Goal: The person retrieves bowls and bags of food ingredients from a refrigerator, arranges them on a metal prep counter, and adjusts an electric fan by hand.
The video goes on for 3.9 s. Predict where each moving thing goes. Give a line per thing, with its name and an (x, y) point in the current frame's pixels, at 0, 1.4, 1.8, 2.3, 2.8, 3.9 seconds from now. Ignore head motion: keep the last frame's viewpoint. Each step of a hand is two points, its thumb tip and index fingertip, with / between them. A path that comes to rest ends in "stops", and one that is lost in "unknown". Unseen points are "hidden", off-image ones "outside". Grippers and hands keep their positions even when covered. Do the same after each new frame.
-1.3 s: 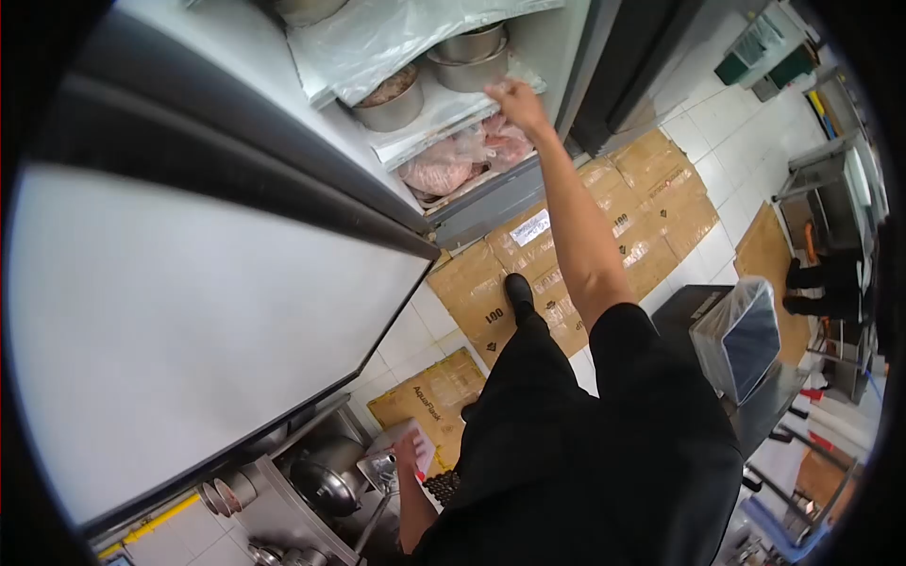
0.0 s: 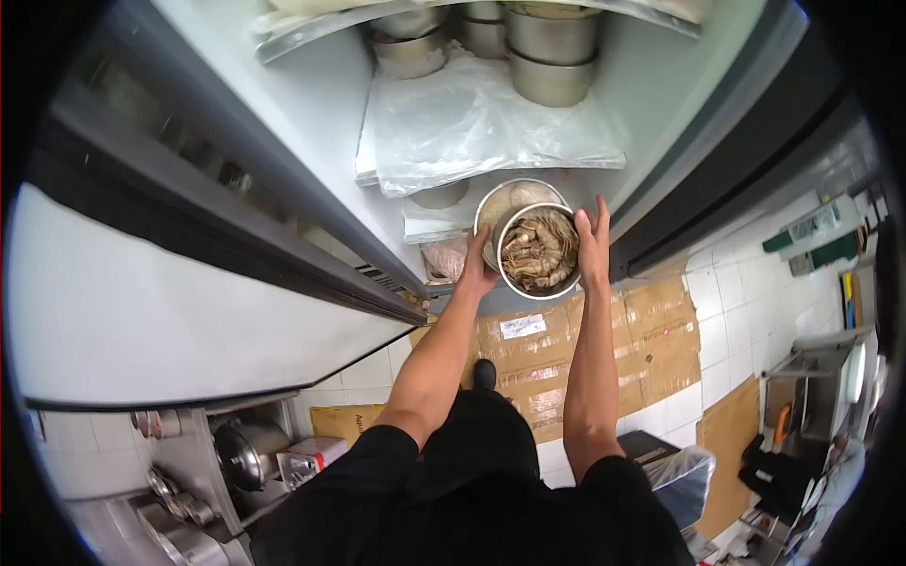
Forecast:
steel bowl of shrimp: (539, 252) (162, 460) (169, 446) (148, 454) (167, 463) hidden
large steel bowl of pale meat: (515, 207) hidden hidden (182, 432) (172, 421) (172, 421)
left hand: (482, 226)/(493, 223) (167, 489)/(169, 469) (184, 468)/(189, 465) (177, 459)/(180, 458) (218, 495)/(222, 491) (335, 481)/(337, 484)
right hand: (580, 212)/(596, 200) (137, 451)/(145, 451) (149, 432)/(157, 426) (132, 448)/(129, 444) (167, 459)/(169, 455) (319, 412)/(322, 407)

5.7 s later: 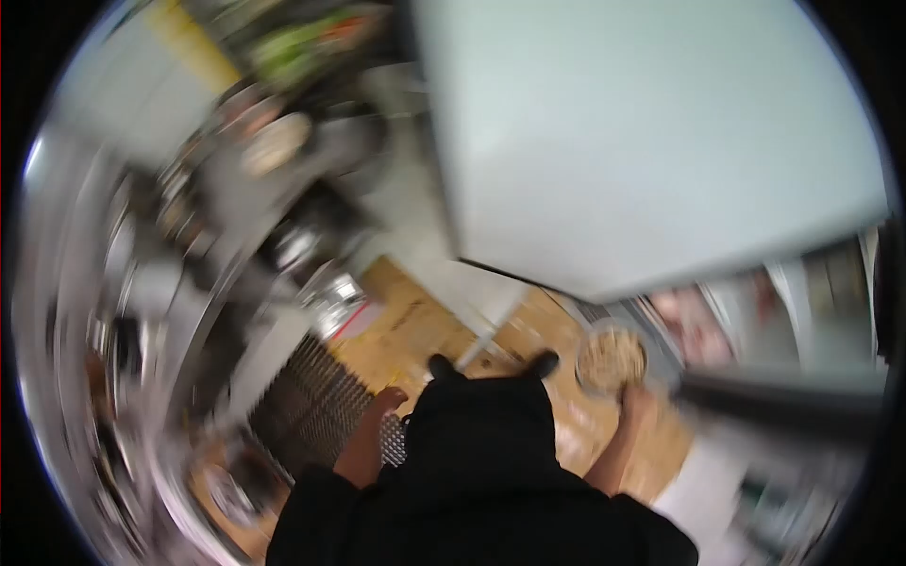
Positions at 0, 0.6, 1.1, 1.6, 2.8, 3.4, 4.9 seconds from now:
steel bowl of meat strips: (612, 359) (256, 197) (210, 161) stops
stacked steel bowls of white food slices: hidden hidden hidden hidden (847, 320) (830, 304) (249, 275)
left hand: (407, 401)/(408, 396) (361, 439)/(364, 441) (347, 411)/(345, 405) (340, 393)/(344, 394) (838, 325)/(838, 284) (837, 313)/(842, 267) (291, 316)/(223, 295)
right hand: (629, 379)/(626, 389) (270, 193)/(270, 191) (201, 188)/(208, 184) (400, 315)/(401, 310) (846, 339)/(848, 331) (854, 315)/(852, 303) (273, 227)/(266, 234)

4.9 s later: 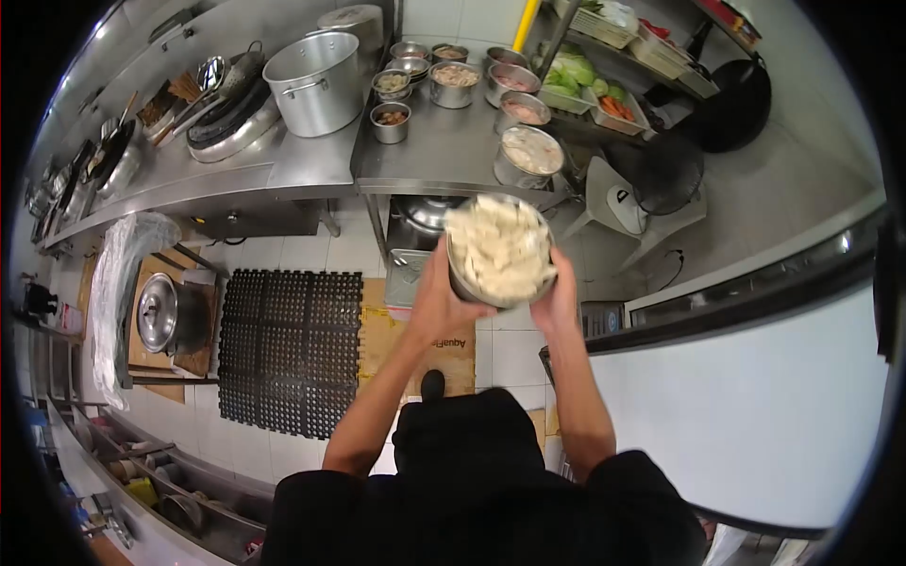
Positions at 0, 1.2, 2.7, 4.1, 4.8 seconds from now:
stacked steel bowls of white food slices: (498, 250) (450, 72) (453, 45) (543, 57) hidden
left hand: (494, 314)/(453, 232) (457, 140)/(434, 111) (447, 136)/(435, 127) (458, 293)/(459, 295) (606, 542)/(608, 539)
right hand: (558, 250)/(534, 238) (490, 101)/(480, 118) (473, 48)/(474, 50) (559, 234)/(556, 238) outside

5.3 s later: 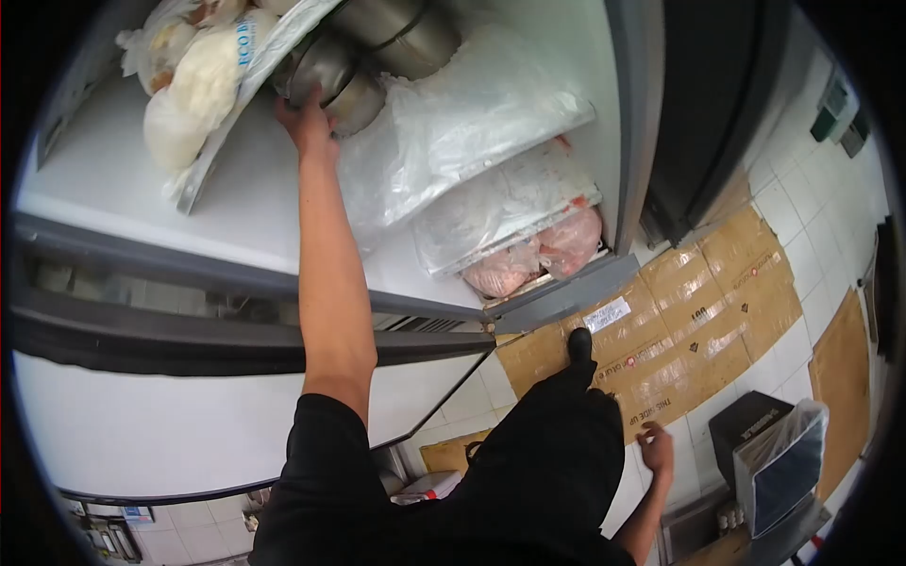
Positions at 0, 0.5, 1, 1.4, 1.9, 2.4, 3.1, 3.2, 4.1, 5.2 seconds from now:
steel bowl of red meat: (382, 14) (382, 14) (398, 14) (399, 37) (406, 59) (391, 61) (423, 407) (437, 444) (462, 522) outside
steel bowl of grayish seafood: (419, 47) (419, 47) (419, 47) (430, 67) (458, 108) (479, 109) (433, 79) (431, 84) (425, 422) (287, 525)
left hand: (325, 86)/(290, 96) (309, 76)/(287, 90) (377, 8)/(339, 10) (354, 26)/(330, 33) (334, 63)/(316, 51) (319, 88)/(294, 95) (460, 485)/(428, 494) (473, 504)/(449, 511) (479, 539)/(469, 546) outside
right hand: (641, 435)/(647, 424) (644, 327)/(646, 317) (651, 349)/(653, 339) (624, 317)/(624, 303) (494, 195)/(505, 165) (551, 109)/(543, 102) (454, 84)/(476, 49) (451, 84)/(474, 52) (441, 416)/(426, 363) (287, 534)/(279, 527)

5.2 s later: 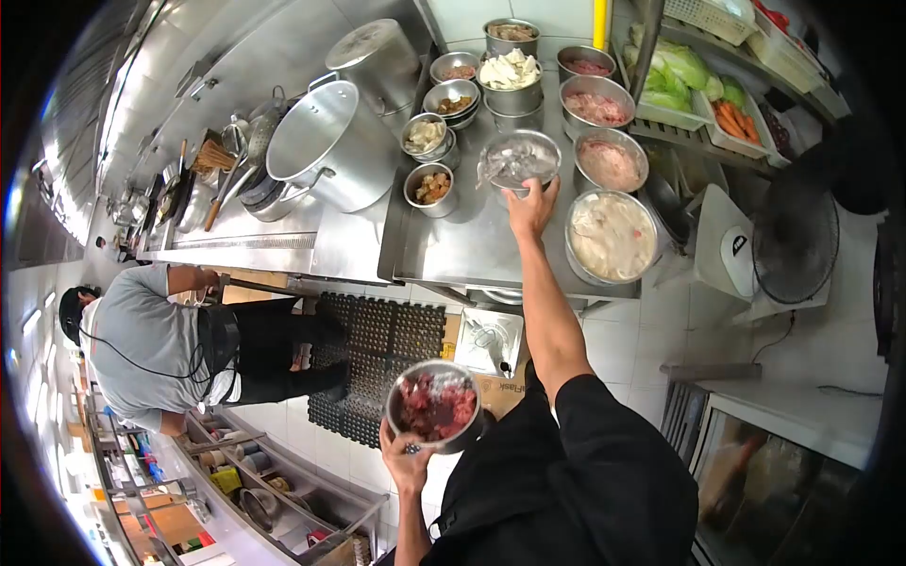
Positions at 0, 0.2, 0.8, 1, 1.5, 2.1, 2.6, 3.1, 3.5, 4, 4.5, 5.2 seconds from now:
steel bowl of red meat: (435, 405) (470, 339) (527, 221) (527, 221) (527, 221) (527, 221) (527, 221) (527, 221) (527, 221) (527, 221) hidden hidden
steel bowl of grayish seafood: (520, 164) (539, 143) (539, 143) (539, 143) hidden hidden hidden hidden hidden hidden hidden hidden
left hand: (438, 444)/(422, 440) (462, 380)/(449, 368) (525, 495)/(535, 493) (492, 532)/(496, 530) outside outside outside outside outside (477, 556)/(481, 549) (448, 558)/(449, 549) (449, 551)/(451, 544)
right hand: (508, 190)/(529, 182) (531, 231)/(539, 225) (526, 536)/(534, 534) (517, 561)/(526, 558) unknown

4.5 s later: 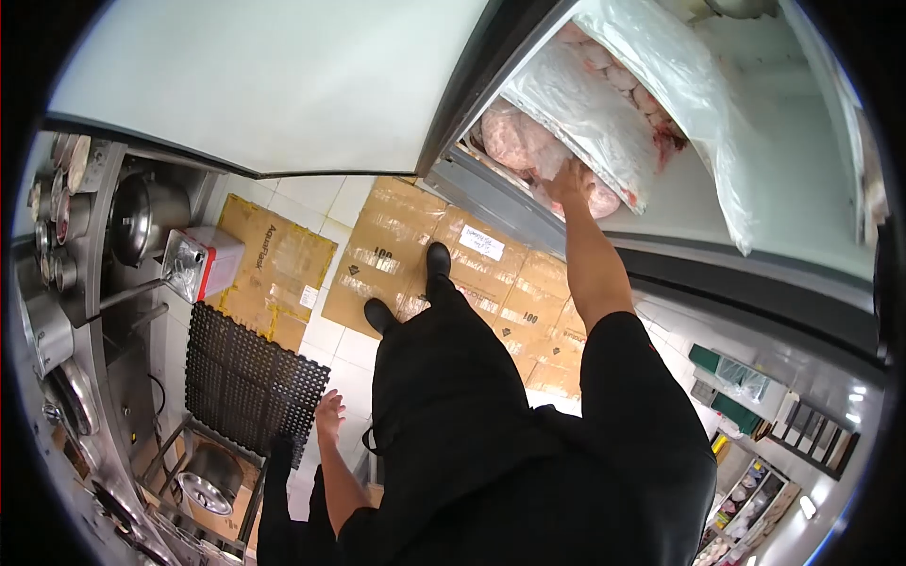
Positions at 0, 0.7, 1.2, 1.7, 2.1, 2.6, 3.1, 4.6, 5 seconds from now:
left hand: (337, 397)/(336, 391) (320, 391)/(321, 384) (331, 387)/(332, 381) (347, 423)/(347, 416) (341, 390)/(339, 383) (361, 408)/(359, 401) (353, 382)/(353, 375) (371, 353)/(371, 346) (374, 342)/(375, 337)
right hand: (539, 178)/(570, 158) (508, 267)/(511, 250) (539, 226)/(540, 221) (553, 164)/(546, 168) (559, 168)/(554, 166) (550, 167)/(562, 166) (546, 166)/(533, 160) (557, 169)/(550, 171) (562, 171)/(555, 178)

